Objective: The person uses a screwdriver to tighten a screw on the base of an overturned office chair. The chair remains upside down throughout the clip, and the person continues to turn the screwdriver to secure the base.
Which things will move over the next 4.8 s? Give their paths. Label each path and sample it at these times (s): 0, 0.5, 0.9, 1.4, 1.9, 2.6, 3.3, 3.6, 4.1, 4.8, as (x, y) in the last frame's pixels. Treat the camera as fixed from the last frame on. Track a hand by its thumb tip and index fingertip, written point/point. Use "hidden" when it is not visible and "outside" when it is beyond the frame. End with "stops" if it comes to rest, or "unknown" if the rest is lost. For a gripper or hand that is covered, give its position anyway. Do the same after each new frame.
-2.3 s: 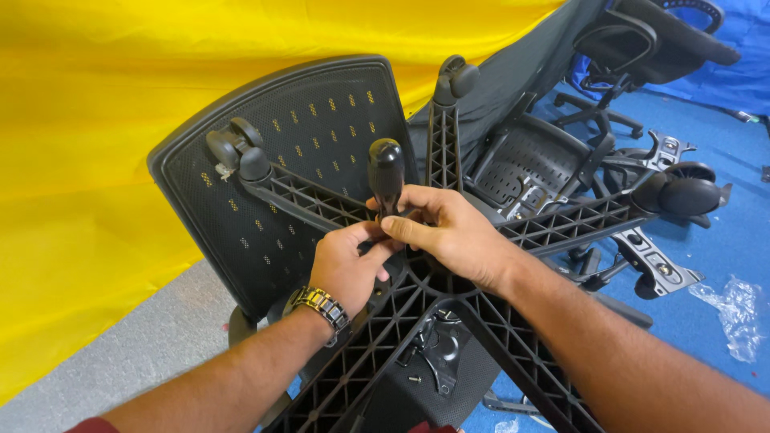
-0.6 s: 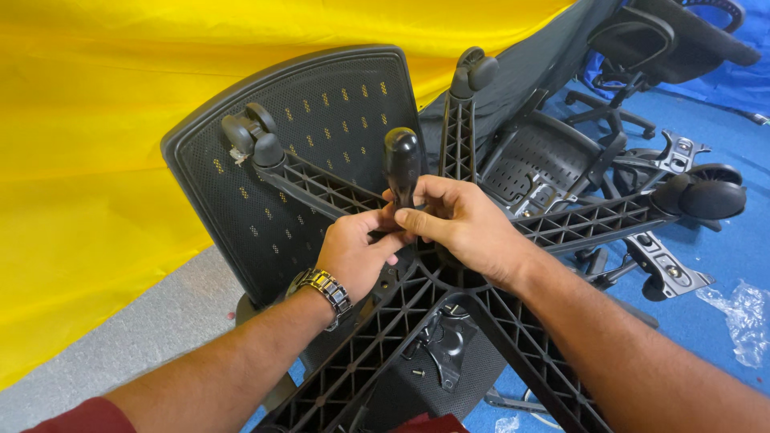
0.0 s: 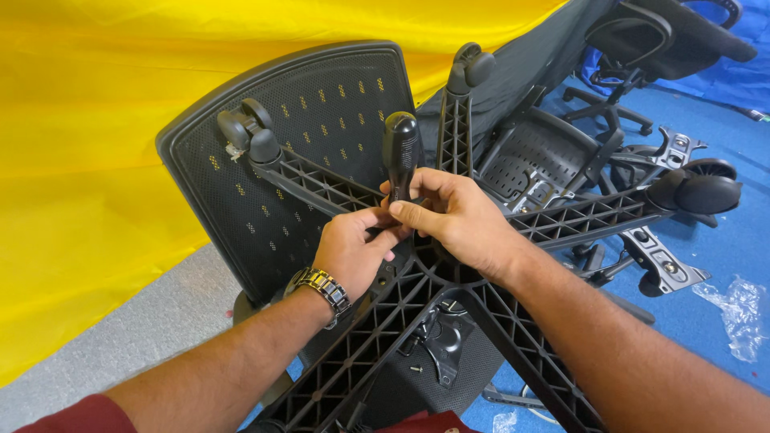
black-handled screwdriver: (401, 168) (401, 176) (389, 174) (389, 172) (398, 165) (427, 120) (398, 140) (393, 145) (397, 159) (398, 161)
left hand: (404, 230)/(408, 219) (404, 229)/(407, 219) (407, 233)/(408, 223) (407, 230)/(407, 225) (395, 233)/(394, 225) (403, 216)/(397, 205) (402, 224)/(398, 213) (397, 220)/(396, 210) (401, 227)/(401, 221) (396, 233)/(400, 221)
right hand: (395, 208)/(390, 200) (397, 212)/(384, 188) (398, 211)/(393, 202) (393, 216)/(389, 207) (383, 215)/(383, 197) (400, 153)/(396, 145) (383, 185)/(380, 177) (380, 190)/(377, 179) (382, 195)/(405, 184) (386, 198)/(377, 187)

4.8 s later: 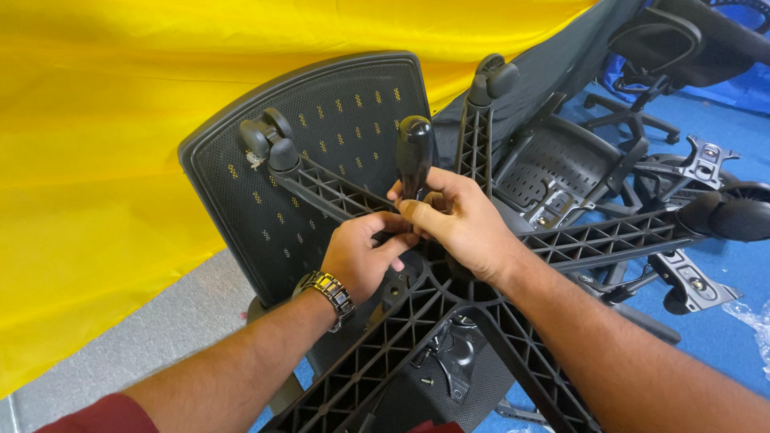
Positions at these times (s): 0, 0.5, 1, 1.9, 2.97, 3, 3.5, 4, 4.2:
left hand: (411, 242)/(415, 230) (423, 236)/(421, 227) (421, 238)/(424, 226) (425, 235)/(425, 229) (426, 235)/(428, 228) (426, 236)/(428, 228) (422, 232)/(426, 227) (417, 235)/(423, 229) (419, 239)/(422, 230)
right hand: (403, 208)/(394, 197) (399, 204)/(415, 193) (407, 201)/(425, 195) (405, 208)/(407, 182) (409, 202)/(402, 192) (408, 203)/(403, 192) (406, 206)/(402, 196) (403, 205)/(399, 194) (395, 205)/(405, 189)

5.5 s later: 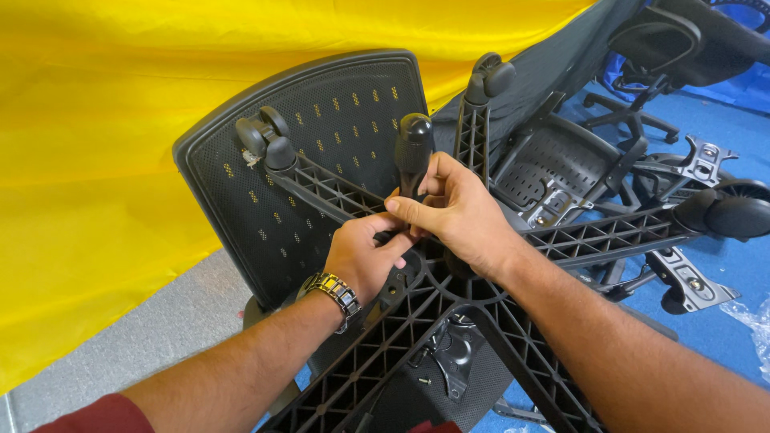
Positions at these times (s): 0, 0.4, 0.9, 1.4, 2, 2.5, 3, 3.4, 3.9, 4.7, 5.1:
black-handled screwdriver: (411, 168) (399, 169) (398, 164) (408, 164) (410, 170) (401, 166) (402, 162) (411, 169) (400, 165) (395, 159) (397, 159)
right hand: (393, 202)/(411, 189) (393, 209)/(404, 205) (391, 207)/(382, 192) (390, 204)/(395, 185) (389, 211)/(401, 190) (392, 207)/(401, 201) (396, 203)/(389, 194) (393, 208)/(397, 189) (388, 202)/(401, 199) (390, 203)/(402, 187) (394, 204)/(395, 196)

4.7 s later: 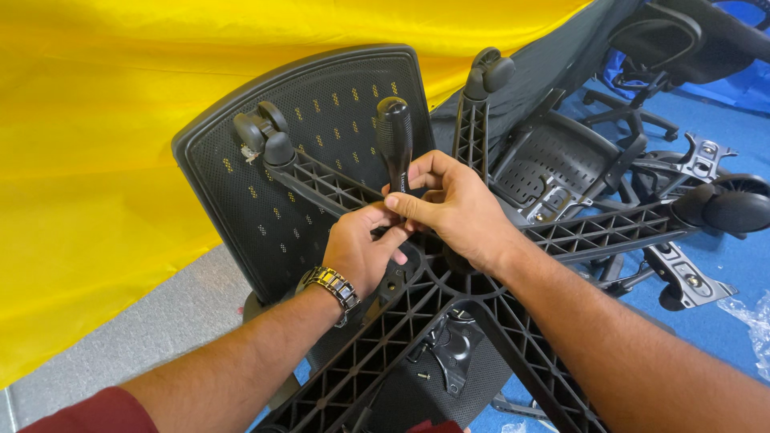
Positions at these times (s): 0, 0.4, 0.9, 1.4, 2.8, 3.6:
right hand: (392, 199)/(403, 184) (395, 200)/(397, 192) (397, 197)/(387, 185) (394, 202)/(404, 183) (396, 202)/(387, 195) (396, 199)/(395, 190)

